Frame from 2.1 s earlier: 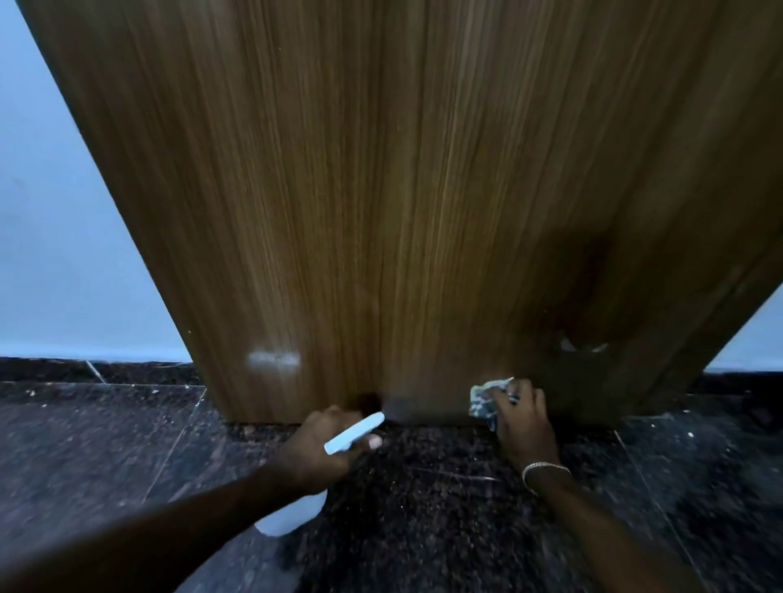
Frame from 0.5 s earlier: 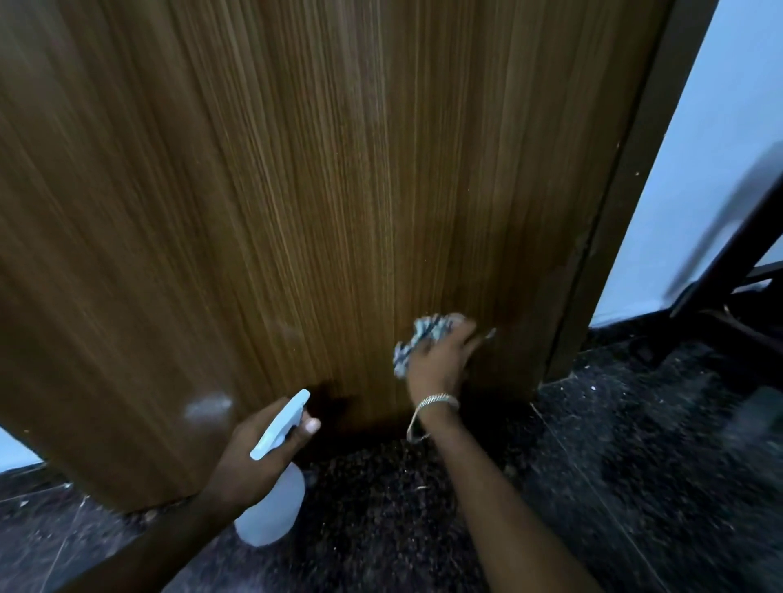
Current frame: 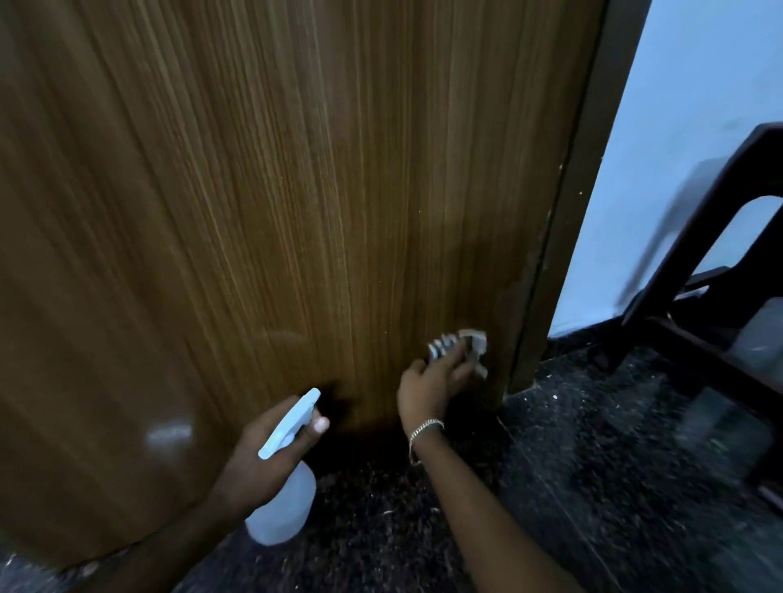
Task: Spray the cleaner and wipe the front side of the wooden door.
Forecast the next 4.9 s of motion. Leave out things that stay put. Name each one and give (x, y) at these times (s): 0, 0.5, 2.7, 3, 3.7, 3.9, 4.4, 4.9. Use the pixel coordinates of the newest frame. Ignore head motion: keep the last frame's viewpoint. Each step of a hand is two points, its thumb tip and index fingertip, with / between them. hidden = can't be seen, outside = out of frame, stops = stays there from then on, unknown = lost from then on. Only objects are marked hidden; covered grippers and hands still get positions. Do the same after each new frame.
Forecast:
white plastic spray bottle: (284, 479) (374, 408) hidden outside hidden hidden hidden hidden
checkered cleaning cloth: (459, 350) (495, 282) hidden (142, 522) outside hidden hidden hidden
left hand: (323, 415)/(320, 417) (412, 346)/(402, 354) unknown
right hand: (420, 363)/(462, 341) (458, 298)/(485, 273) unknown

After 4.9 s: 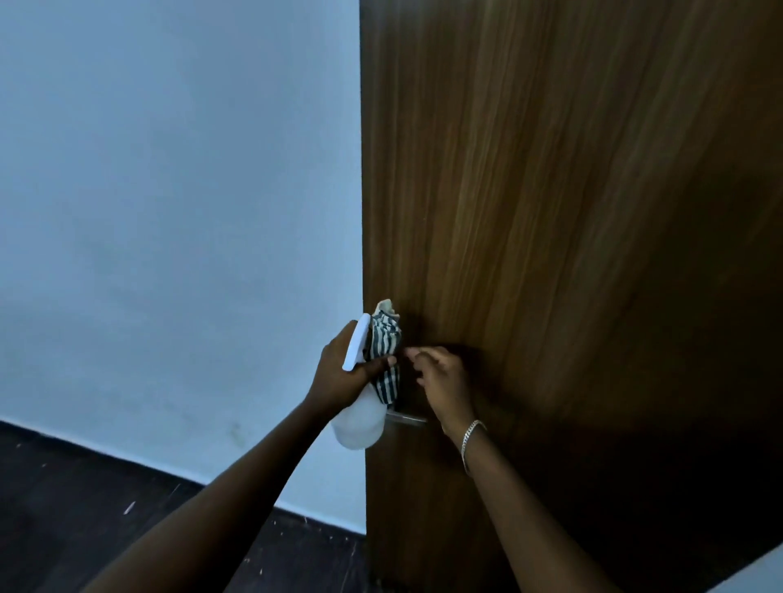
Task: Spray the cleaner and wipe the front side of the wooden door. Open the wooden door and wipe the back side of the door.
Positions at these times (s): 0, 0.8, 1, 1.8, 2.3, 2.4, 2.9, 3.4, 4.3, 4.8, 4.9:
white plastic spray bottle: (361, 403) (289, 386) (286, 398) (366, 474) (459, 517) (489, 528) (645, 574) (768, 515) outside outside outside
checkered cleaning cloth: (384, 348) (320, 344) (323, 359) (425, 446) (542, 504) (580, 518) outside outside hidden hidden hidden
brown wooden door: (563, 300) (532, 338) (546, 348) (629, 575) outside outside hidden hidden hidden hidden hidden
left hand: (394, 355)/(380, 327) (323, 351)/(320, 329) (324, 365)/(326, 342) (424, 460)/(435, 421) (545, 518)/(565, 461) (585, 536)/(606, 474) outside outside outside outside outside
right hand: (415, 354)/(405, 353) (365, 435)/(379, 447) (356, 486)/(379, 502) (324, 539)/outside outside unknown

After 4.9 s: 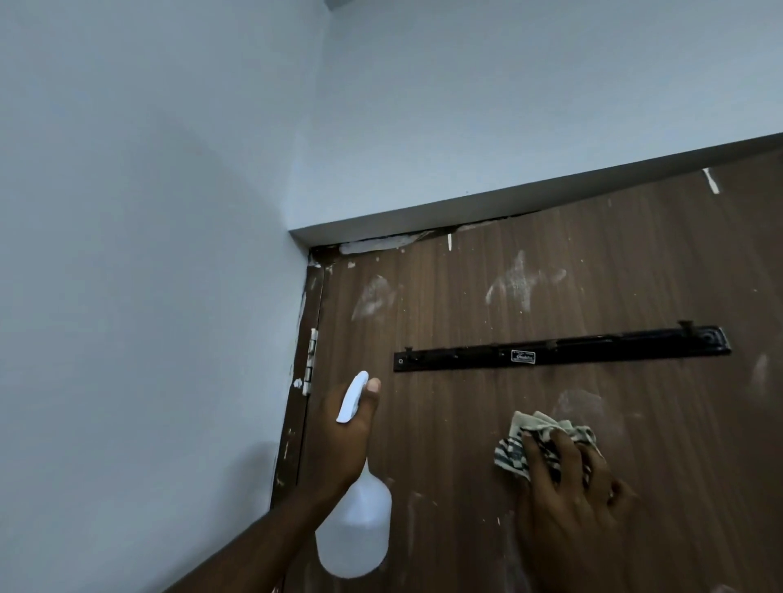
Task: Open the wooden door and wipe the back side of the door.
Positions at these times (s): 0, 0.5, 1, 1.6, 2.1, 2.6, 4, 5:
white plastic spray bottle: (356, 501) (334, 450) (306, 431) (310, 422) (314, 420) (339, 425) (404, 427) (462, 430)
checkered cleaning cloth: (543, 446) (493, 349) (378, 263) (341, 321) (364, 329) (440, 305) (498, 269) (569, 296)
brown wooden door: (551, 403) (520, 401) (543, 412) stops
left hand: (373, 388)/(359, 375) (352, 348)/(344, 342) (318, 331)/(320, 346) (322, 326)/(327, 332) (325, 323)/(330, 332) (354, 329)/(355, 346) (412, 318)/(422, 346) (473, 313)/(482, 337)
right hand: (538, 480)/(540, 440) (487, 382)/(488, 344) (369, 285)/(379, 266) (356, 335)/(335, 321) (379, 337)/(356, 324) (464, 314)/(435, 305) (515, 281)/(493, 265) (579, 310)/(560, 294)

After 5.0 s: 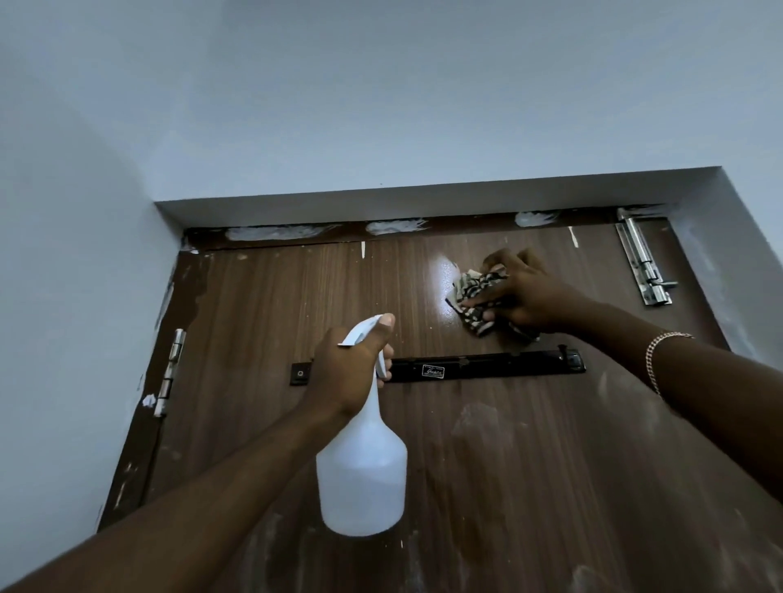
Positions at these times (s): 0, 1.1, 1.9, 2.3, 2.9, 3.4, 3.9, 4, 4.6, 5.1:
white plastic spray bottle: (363, 451) (407, 443) (420, 464) (506, 456) (567, 420) (554, 442) (646, 419) (654, 412) (630, 403) (632, 409)
checkered cleaning cloth: (477, 301) (519, 285) (555, 293) (596, 274) (545, 294) (568, 326) (639, 339) (661, 334) (629, 255) (646, 238)
left hand: (382, 311)/(391, 341) (411, 306)/(416, 327) (430, 316)/(438, 359) (515, 314)/(522, 355) (551, 285)/(551, 313) (546, 306)/(544, 331) (655, 284)/(646, 313) (668, 280)/(641, 307) (622, 274)/(630, 301) (624, 280)/(632, 306)
right hand: (486, 316)/(469, 299) (530, 301)/(512, 282) (568, 308)/(543, 291) (601, 293)/(585, 268) (563, 313)/(539, 299) (609, 341)/(572, 330) (658, 378)/(635, 341) (650, 374)/(643, 334) (626, 285)/(625, 265) (652, 244)/(643, 240)

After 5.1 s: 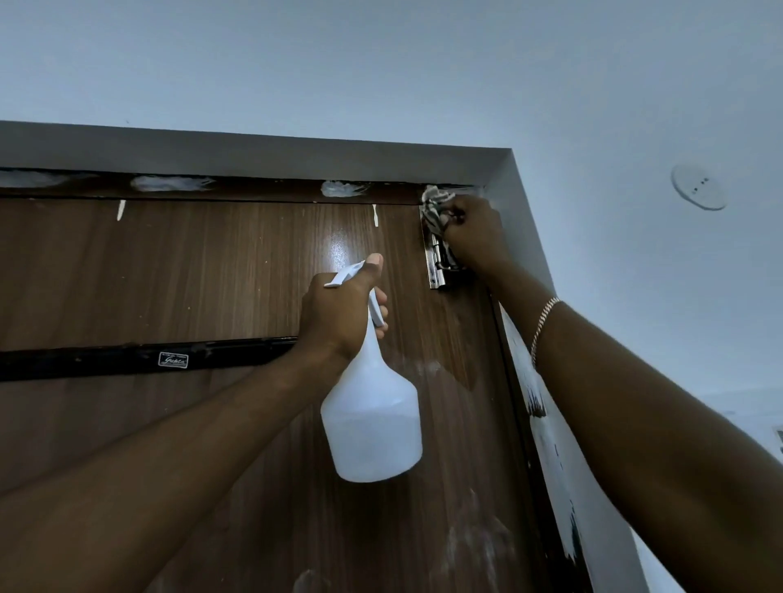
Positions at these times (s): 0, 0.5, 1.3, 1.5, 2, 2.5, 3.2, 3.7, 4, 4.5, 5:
white plastic spray bottle: (369, 396) (382, 403) (395, 409) (382, 410) (416, 448) outside outside outside outside outside outside
checkered cleaning cloth: (439, 216) (450, 247) (454, 274) (459, 227) (475, 276) (477, 309) (423, 371) (497, 410) (451, 465) (373, 406) (246, 455)
left hand: (374, 253)/(380, 282) (392, 254)/(399, 286) (402, 264)/(411, 302) (394, 266)/(401, 290) (423, 307)/(429, 324) (428, 445)/(435, 486) (339, 432)/(351, 476) (351, 462)/(365, 469) (370, 461)/(385, 473) (297, 553)/(306, 581) (198, 507)/(216, 512)
right hand: (443, 222)/(439, 218) (449, 246)/(441, 233) (455, 296)/(454, 267) (462, 241)/(456, 219) (478, 308)/(475, 275) (478, 331)/(479, 299) (433, 398)/(424, 355) (496, 444)/(499, 396) (466, 507)/(452, 450) (365, 448)/(369, 393) (270, 507)/(248, 446)

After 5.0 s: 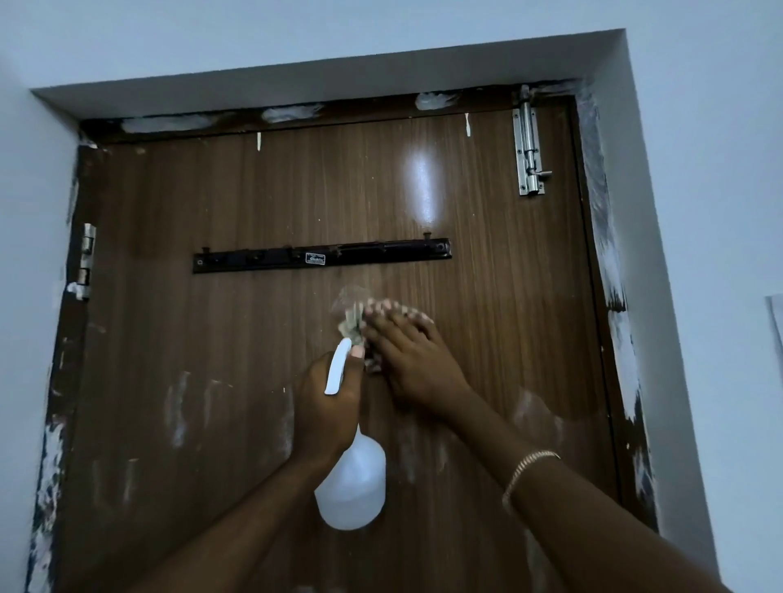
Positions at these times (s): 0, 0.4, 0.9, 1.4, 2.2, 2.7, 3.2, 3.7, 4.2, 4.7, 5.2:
white plastic spray bottle: (352, 462) (283, 458) (242, 458) (185, 472) (48, 500) (18, 483) outside outside outside outside outside
checkered cleaning cloth: (371, 326) (333, 309) (284, 314) (291, 294) (213, 294) (186, 323) (101, 312) (100, 407) (122, 434) (184, 427) (298, 352)
left hand: (351, 348)/(359, 355) (289, 341)/(301, 346) (248, 342)/(260, 353) (196, 357)/(205, 365) (75, 374)/(103, 378) (37, 366)/(61, 364) (14, 362)/(34, 386) outside/(13, 400) outside (30, 460)/(58, 446) (144, 494)/(145, 510)
right hand: (389, 361)/(372, 320) (337, 344)/(332, 301) (299, 346)/(281, 309) (286, 327)/(288, 284) (207, 328)/(218, 282) (173, 358)/(185, 315) (109, 339)/(96, 310) (113, 438)/(93, 402) (115, 473)/(116, 424) (191, 468)/(180, 416) (284, 378)/(303, 340)

